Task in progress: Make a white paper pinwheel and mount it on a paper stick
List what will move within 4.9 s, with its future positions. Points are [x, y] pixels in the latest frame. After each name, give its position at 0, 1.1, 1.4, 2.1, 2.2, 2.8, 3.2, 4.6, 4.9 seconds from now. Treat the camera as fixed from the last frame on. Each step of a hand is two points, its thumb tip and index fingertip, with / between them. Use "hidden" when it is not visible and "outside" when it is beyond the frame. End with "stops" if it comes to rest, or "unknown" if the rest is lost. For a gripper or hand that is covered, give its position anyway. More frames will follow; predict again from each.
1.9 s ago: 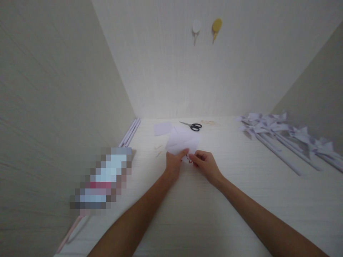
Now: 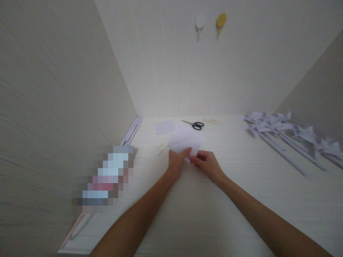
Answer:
white square pinwheel paper: [184, 142] [187, 141] [188, 142] [191, 142] [192, 142] [194, 149] [191, 148] [181, 141] [181, 142]
left hand: [191, 148]/[187, 146] [192, 148]/[188, 144] [193, 149]/[190, 144] [181, 142]/[180, 143] [182, 143]/[181, 144] [198, 154]/[197, 154] [198, 152]/[195, 145] [187, 145]/[183, 143] [186, 145]/[183, 143]
right hand: [189, 156]/[192, 163] [188, 158]/[191, 162] [188, 158]/[191, 162] [191, 157]/[194, 160] [193, 154]/[195, 156] [199, 151]/[201, 150] [202, 148]/[202, 147] [190, 158]/[190, 159] [190, 159]/[191, 161]

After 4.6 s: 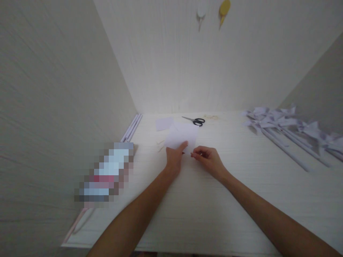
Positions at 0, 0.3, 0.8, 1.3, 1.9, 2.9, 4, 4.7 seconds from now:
white square pinwheel paper: [182, 137] [181, 138] [186, 139] [189, 139] [190, 139] [190, 140] [187, 140] [186, 139]
left hand: [187, 141]/[183, 139] [186, 141]/[183, 140] [192, 144]/[189, 141] [193, 145]/[191, 142] [194, 146]/[192, 143] [195, 146]/[192, 145] [192, 144]/[189, 144] [186, 140]/[183, 139]
right hand: [191, 154]/[191, 155] [191, 156]/[192, 157] [192, 152]/[195, 160] [191, 154]/[199, 159] [191, 153]/[195, 159] [190, 155]/[201, 165] [193, 153]/[200, 161] [194, 153]/[191, 151]

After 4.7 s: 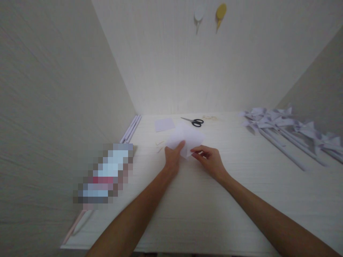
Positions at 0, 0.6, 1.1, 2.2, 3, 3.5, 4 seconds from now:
white square pinwheel paper: [184, 140] [190, 140] [191, 142] [192, 143] [197, 157] [190, 146] [190, 145]
left hand: [185, 141]/[182, 140] [191, 144]/[189, 142] [192, 145]/[191, 143] [193, 145]/[189, 145] [197, 154]/[196, 150] [188, 144]/[185, 143] [188, 143]/[186, 143]
right hand: [193, 154]/[190, 152] [195, 147]/[196, 149] [196, 146]/[197, 148] [196, 145]/[201, 148] [201, 154]/[202, 136] [206, 145]/[205, 141] [195, 155]/[194, 152]

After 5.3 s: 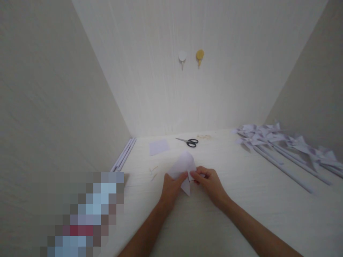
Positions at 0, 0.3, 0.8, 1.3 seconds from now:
right hand: [191, 173]/[194, 181] [192, 174]/[194, 181] [191, 173]/[194, 181] [191, 172]/[197, 174]

